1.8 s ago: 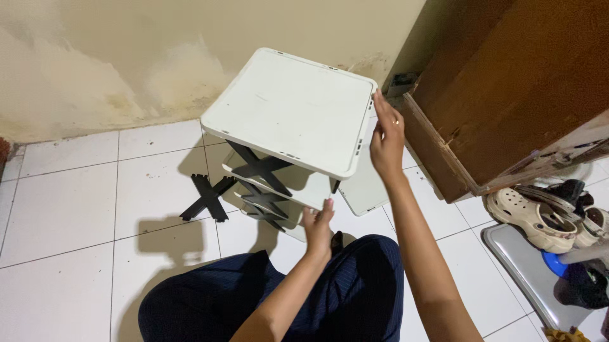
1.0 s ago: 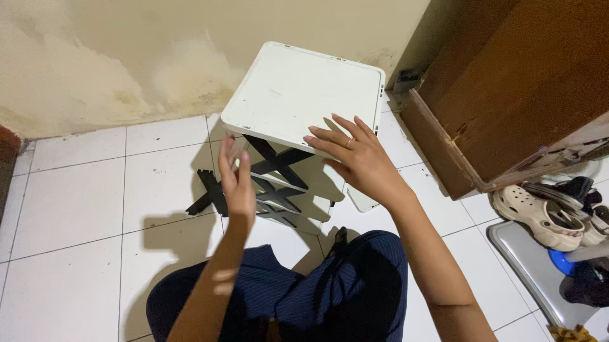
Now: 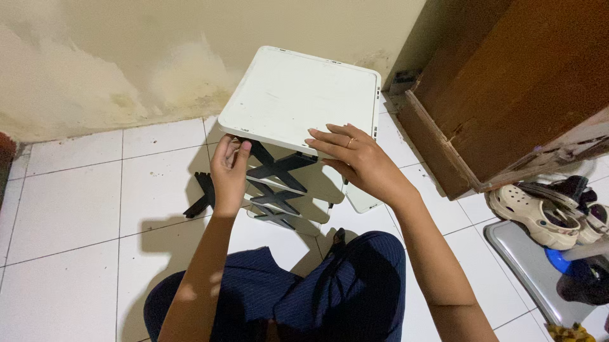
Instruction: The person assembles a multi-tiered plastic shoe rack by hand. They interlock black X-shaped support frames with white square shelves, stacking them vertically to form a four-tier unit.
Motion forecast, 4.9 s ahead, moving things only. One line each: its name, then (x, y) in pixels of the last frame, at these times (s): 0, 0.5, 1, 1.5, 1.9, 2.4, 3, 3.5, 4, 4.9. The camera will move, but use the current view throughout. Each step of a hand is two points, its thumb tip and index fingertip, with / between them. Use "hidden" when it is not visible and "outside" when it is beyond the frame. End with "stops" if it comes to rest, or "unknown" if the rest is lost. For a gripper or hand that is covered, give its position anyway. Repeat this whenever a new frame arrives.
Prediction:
left hand: (250, 144)/(244, 132) (249, 143)/(246, 134) (248, 143)/(246, 134) (220, 132)/(236, 137) (226, 127)/(239, 142) (227, 126)/(243, 137) (228, 130)/(240, 133) (227, 131)/(237, 134) (228, 122)/(243, 133) (228, 120)/(241, 129)
right hand: (322, 167)/(307, 141) (325, 165)/(309, 141) (325, 165)/(309, 139) (325, 162)/(309, 138) (323, 163)/(309, 137) (324, 160)/(309, 137) (322, 163)/(307, 140) (322, 163)/(306, 140) (323, 165)/(307, 142) (300, 152)/(310, 141)

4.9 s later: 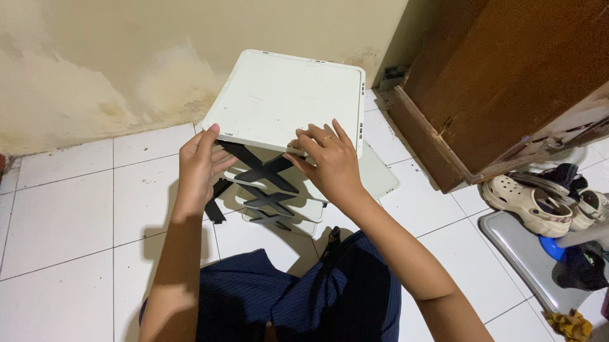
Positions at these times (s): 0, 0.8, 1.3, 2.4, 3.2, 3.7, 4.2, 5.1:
white and black tiered shoe rack: (281, 138) (280, 138) (282, 140) (282, 138) (285, 135) (279, 134) (278, 127) (289, 126)
black X-shaped support frame: (212, 201) (212, 201) (212, 201) (212, 201) (212, 201) (212, 201) (212, 201) (147, 167)
left hand: (214, 126)/(228, 134) (214, 126)/(230, 133) (216, 130)/(231, 136) (214, 132)/(199, 112) (208, 136)/(216, 131) (202, 151)/(202, 128) (197, 225)/(174, 210) (168, 218)/(157, 213)
right hand: (288, 155)/(297, 144) (290, 155)/(296, 145) (283, 157)/(296, 147) (350, 106)/(352, 84) (351, 107)/(342, 90) (352, 108)/(341, 96) (350, 109)/(344, 92) (352, 90)/(352, 61)

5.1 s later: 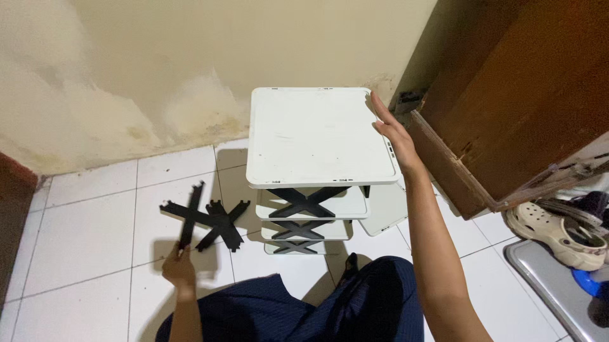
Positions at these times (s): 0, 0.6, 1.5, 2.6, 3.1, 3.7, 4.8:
white and black tiered shoe rack: (316, 163) (317, 201) stops
black X-shaped support frame: (191, 215) (191, 208) (322, 152) (315, 171) (315, 175) (317, 176) (320, 171)
left hand: (187, 243)/(177, 238) (217, 203)/(200, 187) (286, 183)/(279, 171) (283, 199)/(279, 185) (283, 200)/(278, 188) (283, 202)/(282, 189) (284, 196)/(282, 185)
right hand: (375, 125)/(375, 97) (370, 154)/(353, 121) (312, 146)/(300, 145) (303, 169)/(290, 168) (304, 172)/(314, 186) (305, 171)/(308, 185) (302, 164)/(296, 171)

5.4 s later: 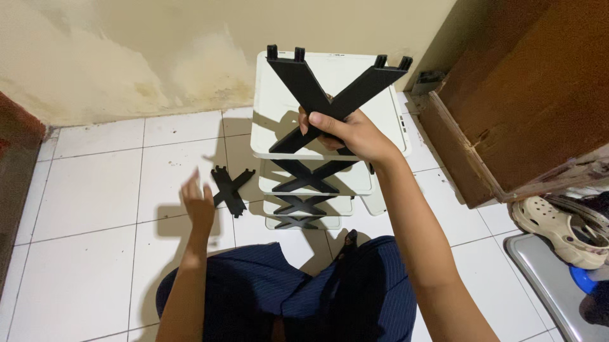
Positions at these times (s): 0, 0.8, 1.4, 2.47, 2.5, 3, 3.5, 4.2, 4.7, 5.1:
white and black tiered shoe rack: (317, 147) (325, 132) (331, 130) (322, 138) (321, 138) (319, 143) (325, 158) (322, 169) stops
black X-shaped support frame: (325, 112) (338, 75) (317, 82) (243, 53) stops
black X-shaped support frame: (228, 190) (228, 192) (225, 198) (123, 202) (125, 204) (158, 215) (309, 150) (336, 123) (360, 87) (419, 133)
left hand: (207, 183)/(196, 166) (222, 213)/(210, 203) (225, 211)/(213, 207) (170, 236)/(166, 222) (172, 237)/(167, 223) (204, 242)/(202, 230) (286, 189)/(282, 177) (299, 164)/(299, 149) (278, 150)/(255, 107) (379, 170)/(387, 119)
right hand: (310, 115)/(304, 124) (306, 111)/(301, 113) (280, 89)/(277, 107) (386, 70)/(385, 61) (384, 71)/(382, 64) (394, 84)/(388, 79) (393, 123)/(393, 110) (344, 138)/(337, 110) (398, 107)/(406, 92) (450, 100)/(467, 69)

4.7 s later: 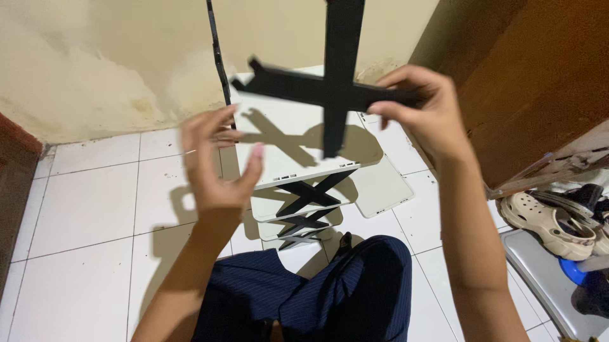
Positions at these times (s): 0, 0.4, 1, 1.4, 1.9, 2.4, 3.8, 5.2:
black X-shaped support frame: (338, 93) (390, 130) (335, 117) (320, 122) (320, 129) (320, 130) (318, 135) (326, 148)
left hand: (264, 151)/(241, 113) (352, 162)/(352, 115) (323, 134)/(316, 134) (310, 135)/(304, 135) (310, 144)/(304, 133) (308, 146)/(306, 135) (306, 152)/(302, 142) (207, 217)/(201, 203)
right hand: (372, 109)/(377, 95) (410, 99)/(421, 71) (374, 94)/(392, 47) (313, 141)/(312, 138) (309, 149)/(311, 143) (310, 142)/(312, 150) (313, 142)/(312, 153) (314, 165)/(306, 153)

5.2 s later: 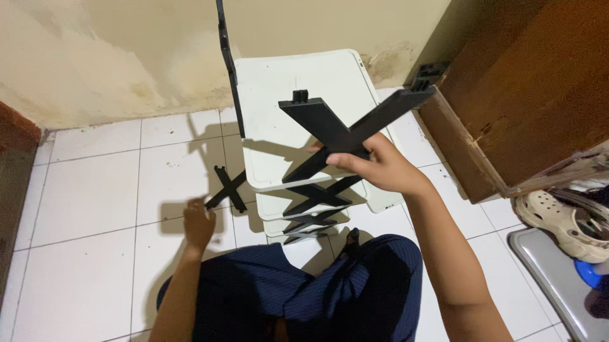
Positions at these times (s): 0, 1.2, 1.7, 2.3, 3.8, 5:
white and black tiered shoe rack: (306, 157) (314, 138) (311, 138) (311, 140) (301, 165) (301, 165)
black X-shaped support frame: (344, 144) (293, 114) stops
black X-shaped support frame: (229, 189) (239, 191) (240, 193) (229, 194) (348, 114) (342, 124)
left hand: (212, 207)/(207, 192) (234, 211)/(218, 212) (233, 219)/(209, 217) (228, 217)/(211, 216) (298, 150)/(300, 138) (297, 168)/(298, 152)
right hand: (330, 162)/(321, 147) (307, 155)/(304, 138) (369, 63)/(372, 51) (381, 67)/(385, 85) (397, 127)/(384, 93) (345, 124)/(335, 132)

